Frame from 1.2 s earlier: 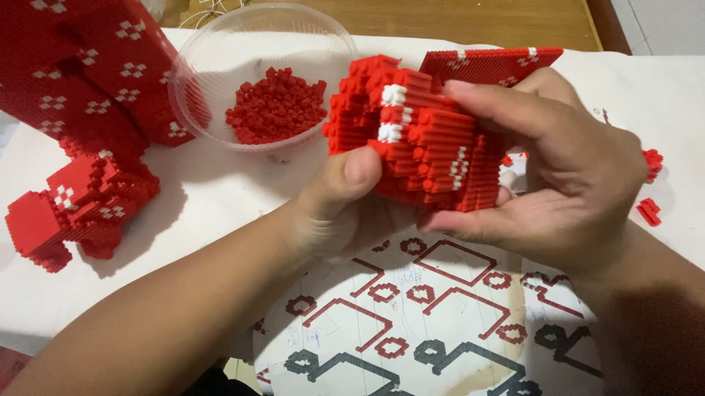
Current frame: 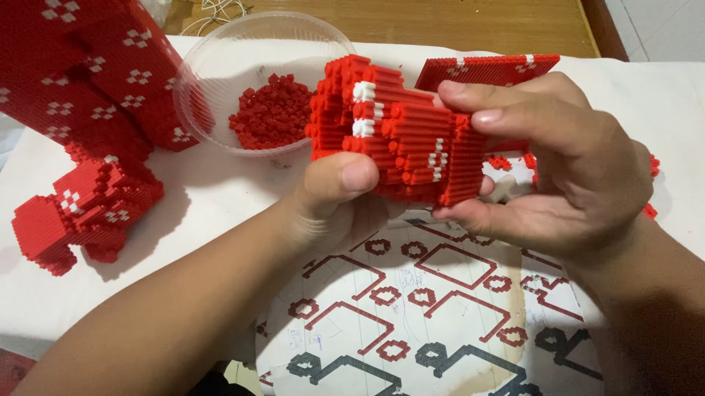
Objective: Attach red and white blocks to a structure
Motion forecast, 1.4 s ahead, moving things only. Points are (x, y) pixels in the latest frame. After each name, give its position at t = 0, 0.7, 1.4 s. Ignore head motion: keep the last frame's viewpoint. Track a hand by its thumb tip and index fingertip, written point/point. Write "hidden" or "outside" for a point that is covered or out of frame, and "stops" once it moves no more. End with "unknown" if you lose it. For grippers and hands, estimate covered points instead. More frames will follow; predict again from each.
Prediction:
hollow red and white block structure: (399, 132) (408, 155) (429, 161)
left hand: (376, 171)/(458, 115) (410, 218)/(457, 101) (463, 230)/(451, 126)
right hand: (441, 220)/(484, 117) (438, 232)/(459, 111) (466, 268)/(484, 72)

